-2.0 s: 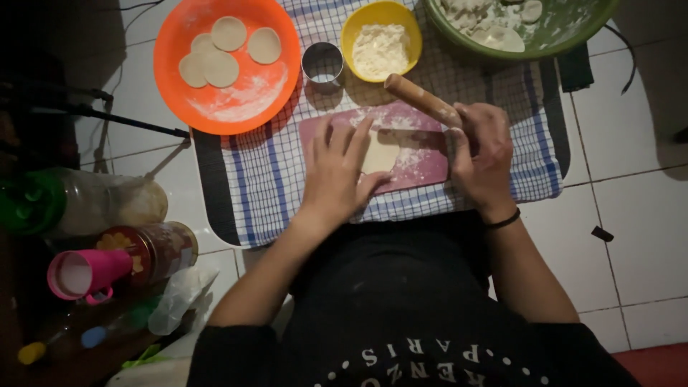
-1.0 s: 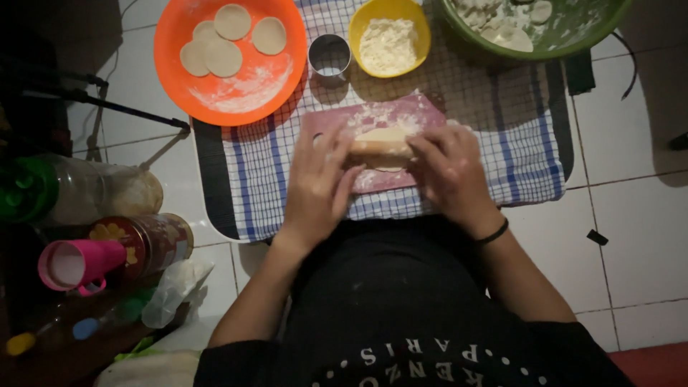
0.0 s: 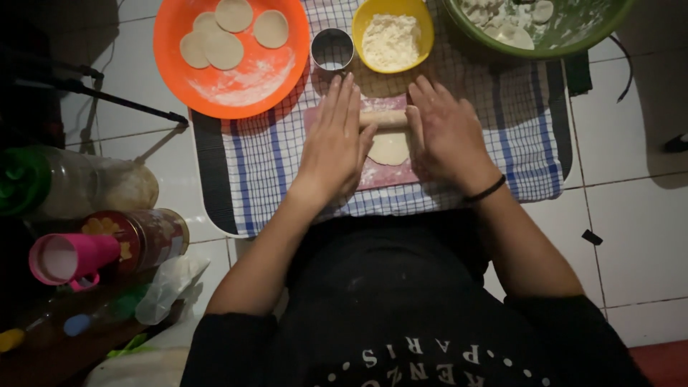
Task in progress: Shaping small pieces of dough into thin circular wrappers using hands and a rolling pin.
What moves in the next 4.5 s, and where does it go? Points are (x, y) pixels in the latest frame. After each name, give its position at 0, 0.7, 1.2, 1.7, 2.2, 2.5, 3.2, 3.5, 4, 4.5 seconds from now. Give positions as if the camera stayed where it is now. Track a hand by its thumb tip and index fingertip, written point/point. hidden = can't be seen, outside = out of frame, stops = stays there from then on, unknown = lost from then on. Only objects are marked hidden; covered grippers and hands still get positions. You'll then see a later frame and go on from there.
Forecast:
wooden rolling pin: (389, 119) (396, 158) (399, 164) (400, 165) (400, 162) (400, 164) (399, 155) (397, 148) (397, 145) (391, 120)
left hand: (377, 125)/(357, 87) (378, 202)/(365, 159) (375, 208)/(365, 176) (382, 200)/(370, 162) (370, 191)/(368, 158) (377, 199)/(367, 164) (378, 186)/(366, 151) (382, 175)/(362, 133) (385, 180)/(362, 134) (379, 132)/(354, 91)
right hand: (406, 113)/(410, 86) (415, 187)/(415, 150) (423, 200)/(418, 168) (422, 199)/(418, 166) (423, 198)/(418, 166) (425, 200)/(420, 169) (417, 179)/(418, 142) (414, 165)/(415, 129) (412, 161)/(420, 117) (399, 111)/(413, 80)

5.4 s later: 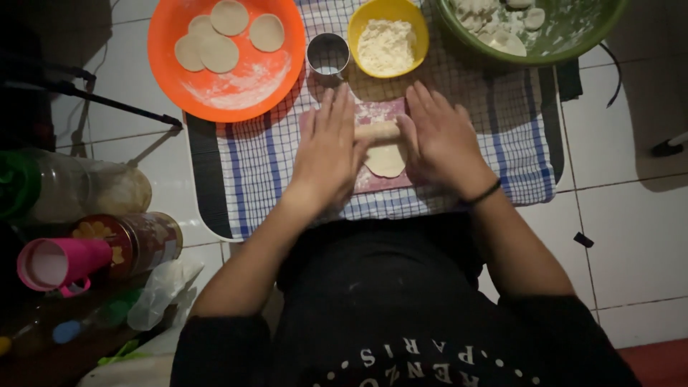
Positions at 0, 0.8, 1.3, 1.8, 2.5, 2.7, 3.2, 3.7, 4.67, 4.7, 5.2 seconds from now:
wooden rolling pin: (384, 130) (386, 155) (391, 149) (381, 123) (382, 119) (383, 118) (381, 113) (380, 141) (385, 162) (385, 164) (382, 146)
left hand: (373, 142)/(351, 96) (369, 169)/(359, 145) (376, 189)/(370, 154) (372, 142)/(350, 100) (371, 135)/(355, 96) (355, 142)/(352, 123) (352, 137)/(348, 106) (353, 132)/(347, 103) (374, 183)/(350, 138) (374, 186)/(351, 139) (367, 148)/(345, 106)
right hand: (397, 123)/(409, 89) (415, 171)/(420, 143) (409, 178)/(415, 144) (397, 129)/(406, 92) (402, 131)/(409, 93) (417, 137)/(412, 120) (425, 123)/(407, 97) (403, 130)/(402, 102) (405, 173)/(411, 133) (405, 175)/(411, 135) (404, 143)/(409, 106)

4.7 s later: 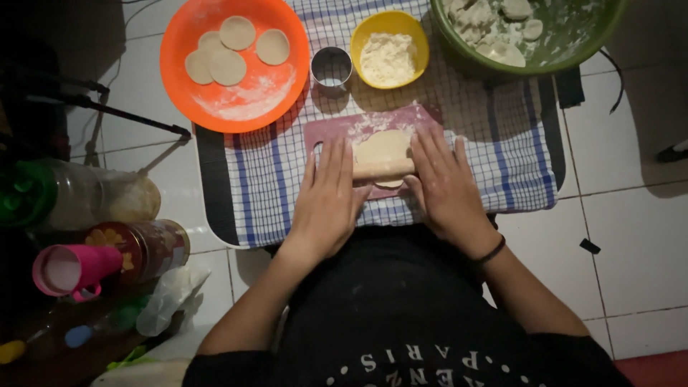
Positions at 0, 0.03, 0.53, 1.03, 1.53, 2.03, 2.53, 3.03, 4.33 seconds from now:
wooden rolling pin: (385, 169) (385, 171) (382, 153) (386, 181) (385, 169) (384, 153) (387, 173) (383, 165) (384, 131)
left hand: (374, 191)/(350, 146) (374, 193)/(351, 147) (367, 155)/(344, 114) (373, 220)/(355, 172) (375, 190)/(352, 144) (369, 154)/(348, 115) (376, 197)/(353, 150) (374, 172)/(350, 131) (372, 148)/(350, 110)
right hand: (405, 179)/(410, 140) (405, 181)/(410, 141) (404, 150)/(408, 113) (406, 210)/(417, 164) (402, 179)/(411, 133) (402, 152)/(411, 113) (405, 196)/(417, 152) (402, 163)/(409, 122) (400, 147)/(409, 105)

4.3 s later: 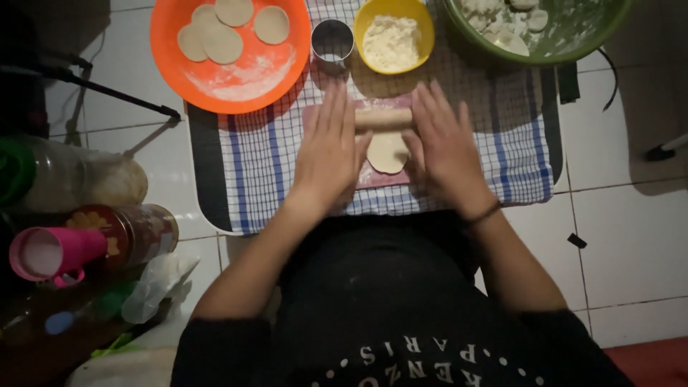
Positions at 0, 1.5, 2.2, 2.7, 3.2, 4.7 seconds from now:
wooden rolling pin: (385, 118) (396, 147) (385, 114) (387, 141) stops
left hand: (373, 134)/(351, 95) (372, 192)/(358, 153) (356, 134)/(352, 105) (353, 154)/(347, 139) (369, 159)/(356, 119) (369, 168)/(354, 125)
right hand: (401, 135)/(411, 92) (407, 199)/(419, 152) (414, 128)/(414, 98) (424, 149)/(415, 137) (407, 157)/(417, 118) (402, 167)/(412, 124)

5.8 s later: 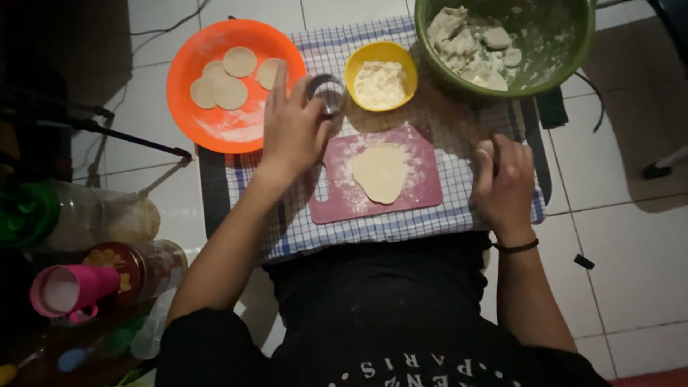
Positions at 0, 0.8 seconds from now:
round metal cutter: (325, 96) (381, 172)
left hand: (329, 120)/(319, 111) (375, 194)/(368, 180)
right hand: (483, 155)/(493, 137) (393, 194)/(394, 155)

